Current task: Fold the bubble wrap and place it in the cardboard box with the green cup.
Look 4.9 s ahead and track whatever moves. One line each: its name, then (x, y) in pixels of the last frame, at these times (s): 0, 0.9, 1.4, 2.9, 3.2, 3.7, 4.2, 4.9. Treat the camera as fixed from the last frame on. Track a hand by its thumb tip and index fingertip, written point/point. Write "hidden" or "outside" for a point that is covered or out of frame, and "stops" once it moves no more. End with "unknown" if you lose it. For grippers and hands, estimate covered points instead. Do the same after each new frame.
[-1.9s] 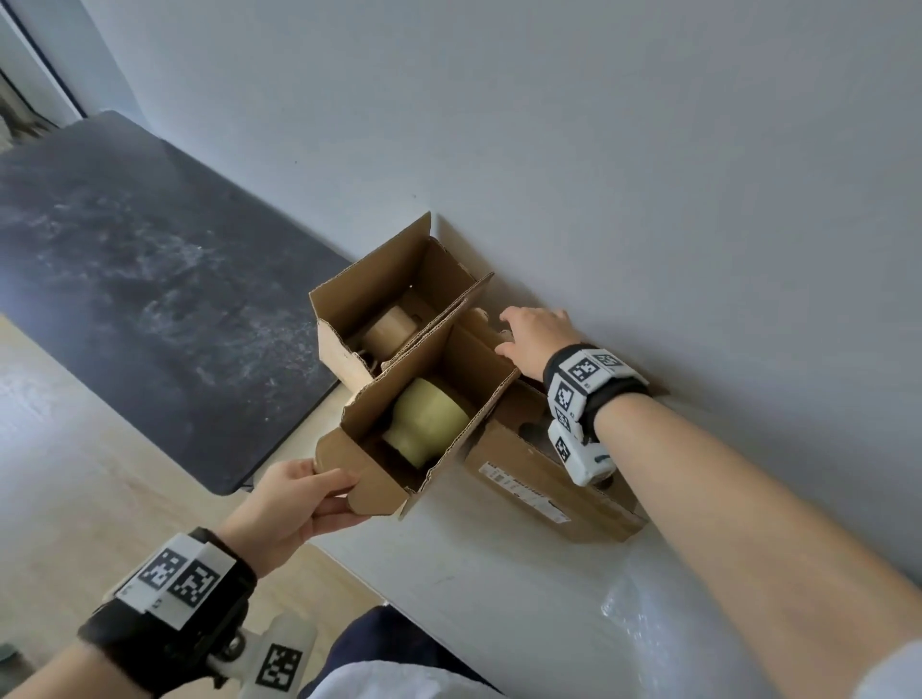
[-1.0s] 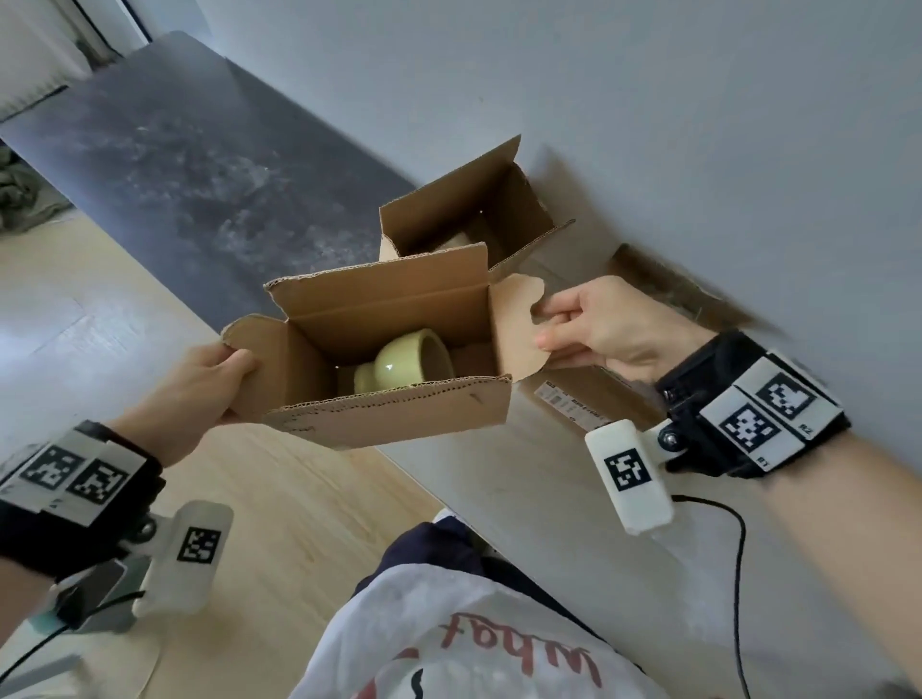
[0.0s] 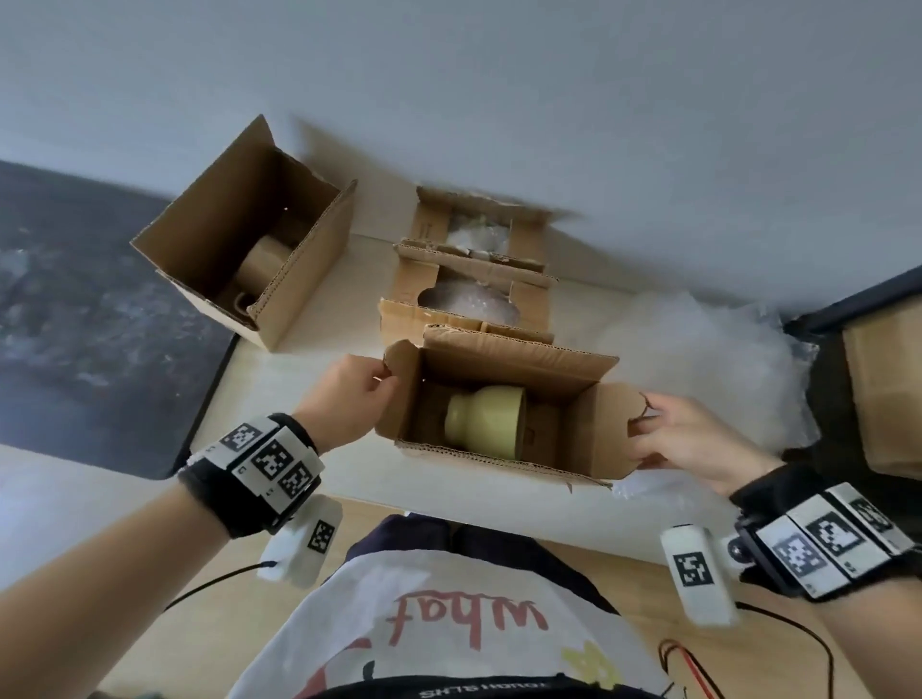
cardboard box with green cup: (504, 411) (490, 435) (498, 426) stops
bubble wrap sheet: (706, 368) (706, 368) (705, 372) (575, 318) (574, 317) (627, 262) (587, 398) (463, 394)
left hand: (393, 374)/(387, 399) (434, 489)/(413, 371) (449, 462)/(418, 351) (490, 295)/(490, 230) (494, 337)/(487, 299) (563, 261)/(570, 261) (468, 310)/(514, 326) (424, 459)/(418, 366)
right hand: (628, 455)/(601, 415) (640, 427)/(670, 379) (695, 389)/(698, 387) (655, 354)/(662, 301) (666, 311)/(672, 302) (641, 313)/(625, 290) (637, 334)/(630, 341) (505, 377)/(495, 371)

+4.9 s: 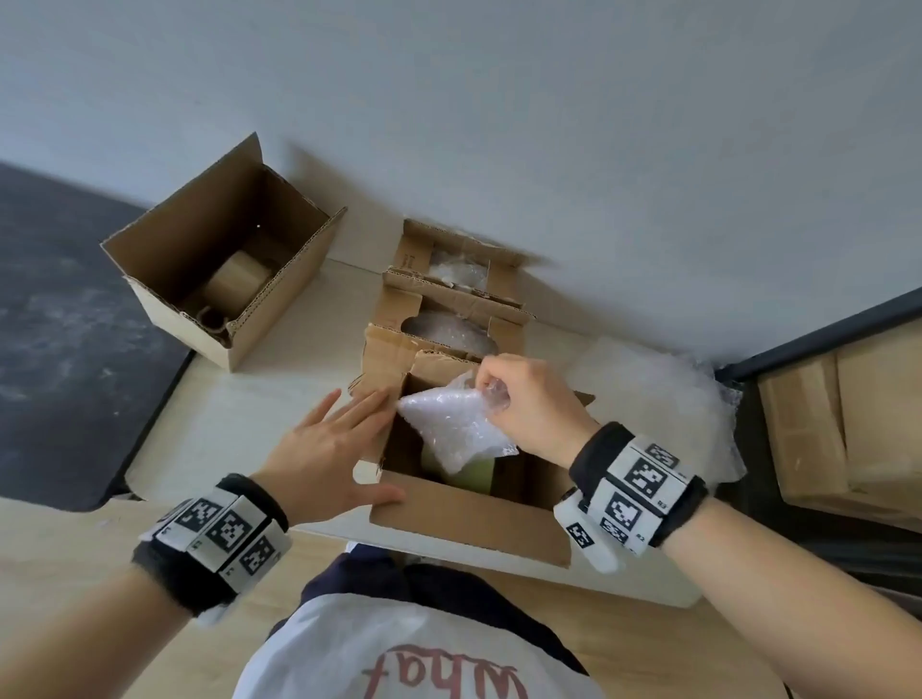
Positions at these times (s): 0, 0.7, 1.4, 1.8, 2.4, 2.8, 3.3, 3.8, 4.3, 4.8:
bubble wrap sheet: (454, 422) (415, 429) stops
bubble wrap sheet: hidden hidden hidden (663, 404) (663, 404) (674, 420) (785, 309) (675, 275) (614, 296) (634, 346)
left hand: (409, 488)/(402, 393) (411, 495)/(390, 384) (413, 489)/(392, 387) (417, 497)/(392, 479) (441, 465)/(399, 465) (447, 488)/(408, 474) (662, 395)/(611, 307) (583, 285)/(621, 276) (531, 253)/(516, 209) (533, 307)/(515, 293)
right hand: (490, 407)/(483, 401) (446, 411)/(432, 403) (429, 451)/(409, 435) (531, 372)/(515, 367) (614, 452)/(632, 424) (654, 437)/(654, 439) (720, 363)/(723, 362) (669, 318)/(693, 302) (673, 332)/(706, 287) (704, 318)/(699, 312)

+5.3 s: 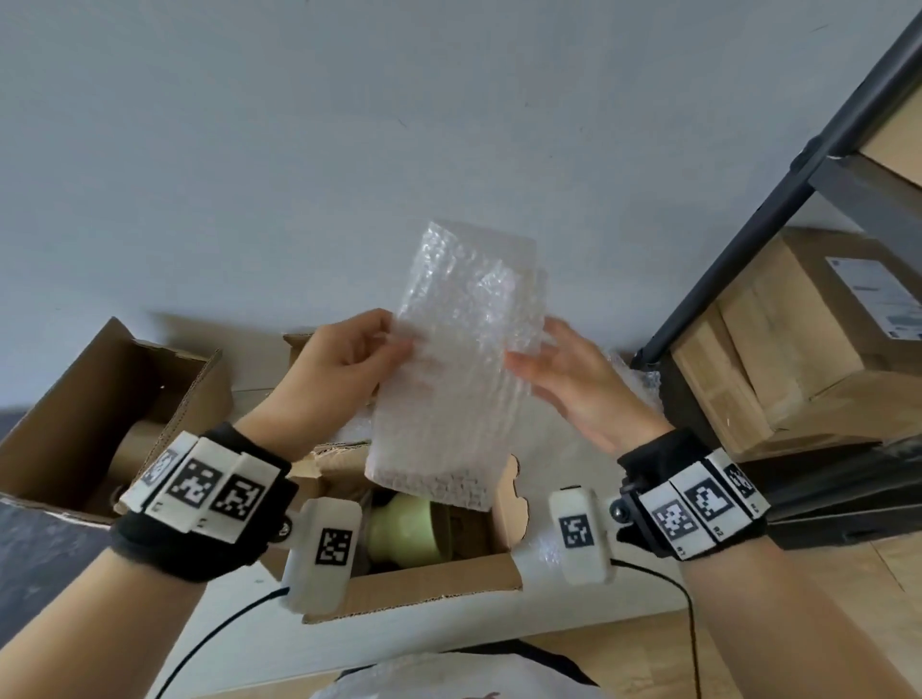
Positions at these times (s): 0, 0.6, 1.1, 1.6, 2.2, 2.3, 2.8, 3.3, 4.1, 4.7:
bubble wrap sheet: (458, 363) (471, 449) (484, 466) (458, 496) (454, 504) (455, 505) (458, 524) stops
bubble wrap sheet: hidden hidden hidden hidden hidden hidden (576, 433) (576, 433) (634, 354) (518, 340)
left hand: (413, 338)/(426, 348) (375, 403)/(408, 404) (379, 518)/(381, 481) (362, 593)/(350, 533) (361, 591)/(340, 518) (362, 590)/(337, 518) (363, 585)/(335, 526) (361, 588)/(308, 489) (399, 470)/(385, 408) (425, 361)/(432, 355)
right hand: (503, 357)/(510, 320) (515, 385)/(490, 385) (505, 461)/(521, 436) (479, 521)/(468, 526) (456, 522)/(454, 487) (446, 530)/(448, 505) (547, 419)/(547, 407) (571, 468)/(574, 445) (626, 399)/(611, 383) (624, 320)/(591, 365)

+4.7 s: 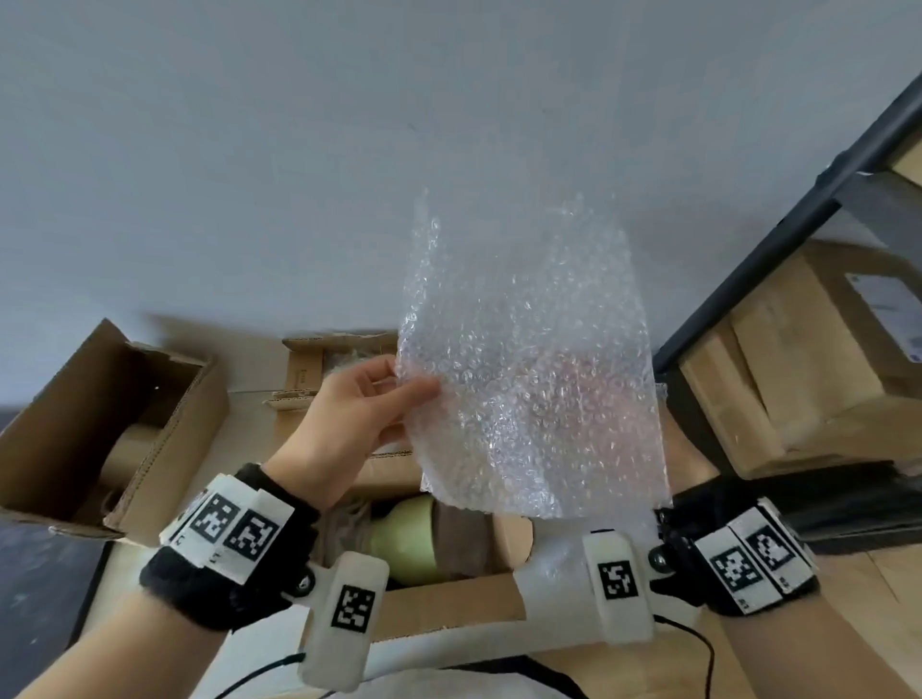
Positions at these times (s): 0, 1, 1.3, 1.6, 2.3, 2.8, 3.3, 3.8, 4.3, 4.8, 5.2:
bubble wrap sheet: (533, 368) (466, 405) (488, 363) (484, 387) (497, 457) (458, 500) (459, 504) (456, 515) (461, 543) stops
bubble wrap sheet: hidden hidden hidden hidden hidden hidden hidden hidden (578, 436) (578, 436) (606, 414)
left hand: (432, 382)/(439, 372) (442, 425)/(435, 371) (444, 366)/(434, 384) (435, 387)/(454, 372) (387, 471)/(389, 418) (365, 610)/(329, 515) (360, 609)/(320, 502) (361, 606)/(325, 505) (366, 598)/(324, 507) (365, 602)/(313, 488) (361, 613)/(338, 503)
right hand: (645, 346)/(609, 394) (515, 372)/(513, 369) (526, 374)/(554, 309) (523, 410)/(508, 387) (515, 447)/(526, 400) (475, 548)/(460, 531) (451, 528)/(444, 512) (433, 542)/(431, 541) (549, 432)/(542, 418) (575, 488)/(589, 461) (647, 418)/(648, 419)

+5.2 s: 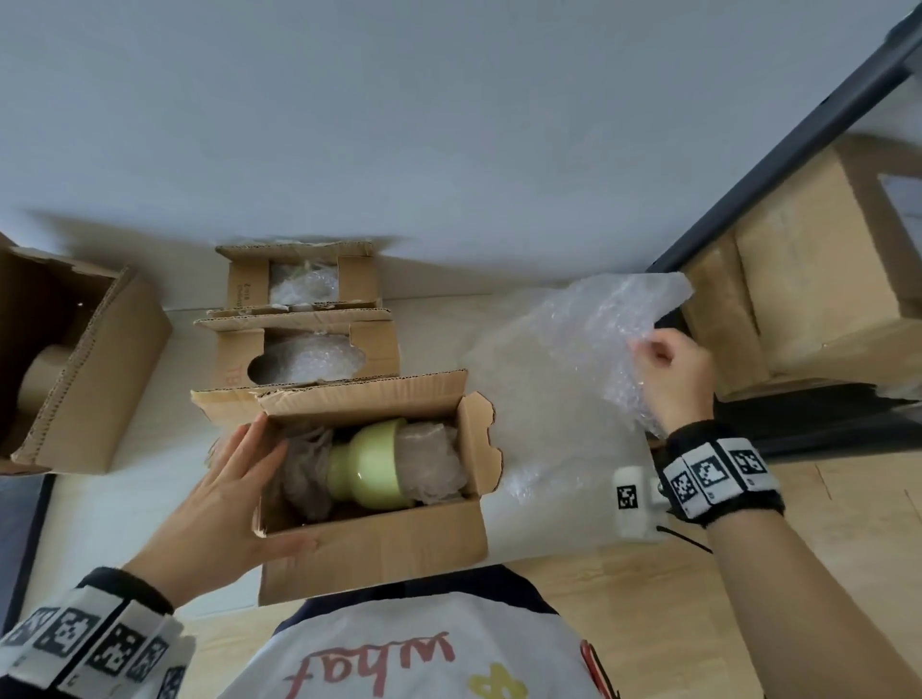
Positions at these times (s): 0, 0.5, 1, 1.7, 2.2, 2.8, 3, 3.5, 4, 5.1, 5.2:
bubble wrap sheet: (591, 339) (486, 316) (417, 307) (327, 372) (313, 366) (432, 426) (414, 433) (417, 459) (432, 458) stops
bubble wrap sheet: hidden hidden hidden hidden hidden hidden hidden hidden (533, 368) (567, 367) (570, 346)
left hand: (321, 544)/(295, 433) (426, 348)/(394, 224) (340, 316)/(343, 328) (316, 332)/(332, 295) (282, 321)/(324, 319) (312, 546)/(295, 453) (319, 551)/(297, 460) (319, 548)/(293, 465) (321, 542)/(277, 451) (317, 541)/(263, 438) (312, 536)/(276, 440)
right hand: (634, 343)/(635, 343) (509, 318)/(490, 301) (546, 229)/(465, 239) (394, 364)/(361, 306) (386, 364)/(359, 316) (470, 477)/(448, 468) (426, 472)/(428, 439) (449, 481)/(446, 492) (455, 408)/(444, 409) (599, 384)/(605, 388) (610, 373)/(615, 375)

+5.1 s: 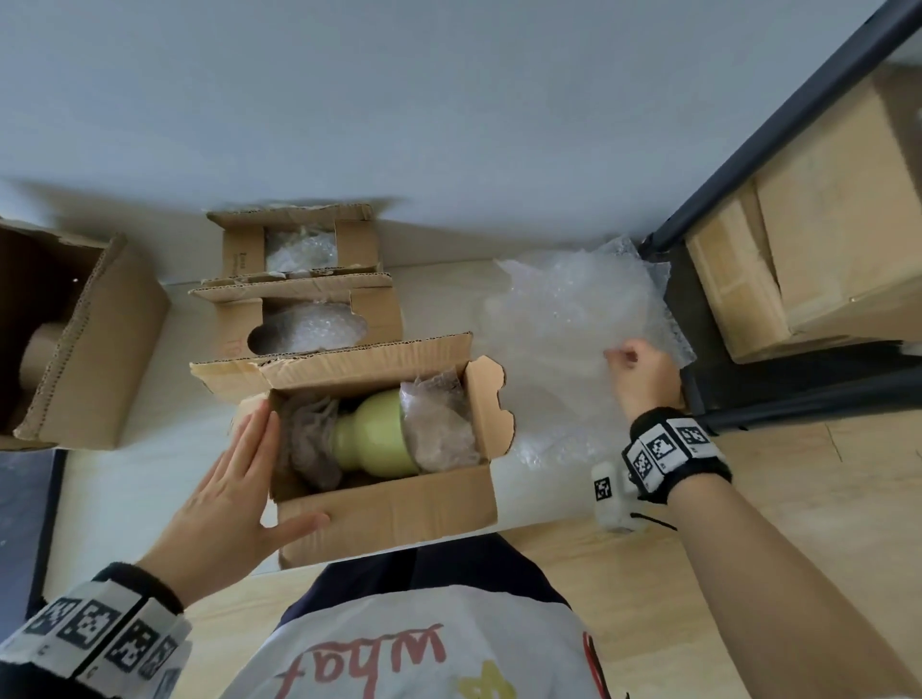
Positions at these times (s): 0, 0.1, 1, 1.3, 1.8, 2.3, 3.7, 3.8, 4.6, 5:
bubble wrap sheet: (576, 331) (579, 309) (409, 128) (336, 152) (293, 261) (299, 270) (308, 446) (307, 443) (327, 435) (328, 442)
left hand: (326, 510)/(266, 409) (319, 505)/(280, 411) (363, 175)/(395, 204) (250, 113)/(304, 180) (153, 200)/(143, 104) (263, 225)/(239, 264) (275, 484)/(271, 429) (275, 489)/(277, 471) (299, 477)/(297, 480) (292, 483)/(284, 475)
right hand: (609, 348)/(616, 352) (622, 336)/(627, 338) (480, 221)/(495, 183) (472, 176)/(454, 169) (440, 251)/(428, 188) (367, 198)/(397, 192) (356, 466)/(341, 446) (333, 460)/(317, 441) (368, 482)/(335, 479) (406, 386)/(363, 381)

